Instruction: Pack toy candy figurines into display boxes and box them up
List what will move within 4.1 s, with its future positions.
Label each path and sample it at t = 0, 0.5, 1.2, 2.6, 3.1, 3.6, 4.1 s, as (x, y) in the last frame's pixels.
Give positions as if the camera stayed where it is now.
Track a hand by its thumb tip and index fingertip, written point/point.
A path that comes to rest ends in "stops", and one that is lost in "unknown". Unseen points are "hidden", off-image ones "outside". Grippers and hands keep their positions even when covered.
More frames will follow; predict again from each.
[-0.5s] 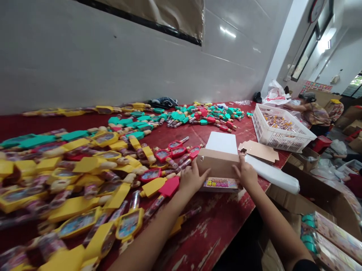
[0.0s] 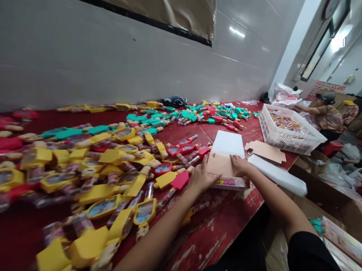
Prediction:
cardboard insert with holes: (222, 166) (222, 170) (235, 165) (247, 202) (243, 203) (237, 206) (240, 210)
white display box: (227, 158) (230, 164) (229, 176) (251, 164) (250, 163) (247, 169) (253, 163)
left hand: (219, 174)/(204, 156) (220, 194)/(213, 167) (219, 204)/(208, 181) (215, 197)/(219, 185) (218, 207)/(217, 202) (212, 190)/(210, 173) (216, 187)/(220, 187)
right hand: (232, 178)/(229, 154) (233, 185)/(228, 160) (236, 183)/(245, 155) (214, 207)/(216, 184) (215, 211)/(213, 188) (214, 217)/(208, 199) (215, 220)/(219, 198)

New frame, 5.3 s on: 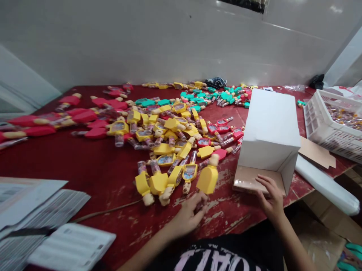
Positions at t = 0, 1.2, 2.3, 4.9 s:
white display box: (269, 143) (269, 143) (275, 148) (247, 174)
red toy candy figurine: (219, 155) (220, 155) (279, 177) (255, 158)
left hand: (206, 204)/(205, 208) (213, 160)/(211, 157) (252, 167)/(245, 150) (245, 153)/(248, 150)
right hand: (256, 190)/(255, 180) (256, 207)/(259, 193) (274, 183)/(278, 177) unknown

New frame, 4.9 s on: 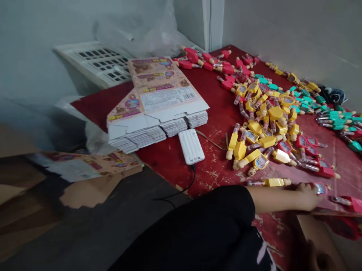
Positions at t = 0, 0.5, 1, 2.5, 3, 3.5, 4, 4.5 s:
white display box: (339, 237) (339, 237) (339, 237) (339, 237) (339, 237) outside outside outside
white power bank: (191, 146) (194, 149) (203, 153) hidden hidden hidden hidden hidden
red toy candy figurine: (318, 189) (317, 198) (317, 198) (326, 202) outside outside outside outside
left hand: (318, 198)/(321, 197) (195, 147)/(212, 145) (195, 160)/(210, 159) (312, 207)/(320, 195) outside (324, 269)/(331, 269) (292, 251)/(299, 252) (300, 268)/(298, 259)

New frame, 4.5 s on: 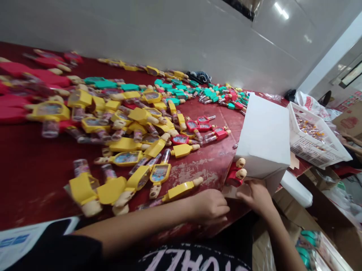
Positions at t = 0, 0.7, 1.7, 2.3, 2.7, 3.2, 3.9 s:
red toy candy figurine: hidden (215, 138) (237, 186) (233, 173) stops
yellow toy candy figurine: (181, 190) (181, 190) (181, 190) (175, 187) (188, 190) (217, 178) (255, 162)
left hand: (225, 214)/(224, 208) (214, 143)/(212, 136) (229, 175)/(226, 174) (216, 185)/(219, 178) (183, 200)/(190, 185) (237, 176)/(238, 170) (245, 172)/(250, 168)
right hand: (234, 193)/(242, 183) (241, 189)/(248, 178) (245, 184)/(247, 190) (234, 167)/(250, 156) (239, 206)/(242, 193) unknown

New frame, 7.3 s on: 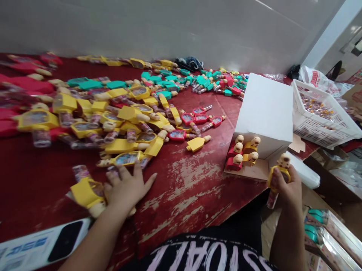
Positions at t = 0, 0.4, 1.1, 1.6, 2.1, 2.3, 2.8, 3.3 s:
yellow toy candy figurine: (279, 177) (258, 170) (249, 170) (250, 163) stops
yellow toy candy figurine: hidden hidden (171, 192) (193, 186) (296, 181) (275, 158) (269, 145) (274, 157)
yellow toy candy figurine: (127, 159) (182, 157) (204, 160) (204, 160) (209, 159) (209, 159) (209, 158) (212, 161)
yellow toy candy figurine: (154, 146) (179, 143) (180, 146) stops
left hand: (159, 168)/(137, 161) (187, 182)/(186, 169) (173, 199)/(169, 179) (185, 188)/(183, 185) (215, 164)/(212, 153) (213, 163)/(211, 153) (213, 163)/(211, 153) (218, 165)/(211, 154)
right hand: (273, 169)/(275, 166) (269, 164)/(274, 165) (254, 162)/(258, 160) (231, 180)/(258, 159) (302, 175)/(302, 176) (287, 155)/(293, 156) (267, 146)/(272, 147) (262, 147)/(267, 147)

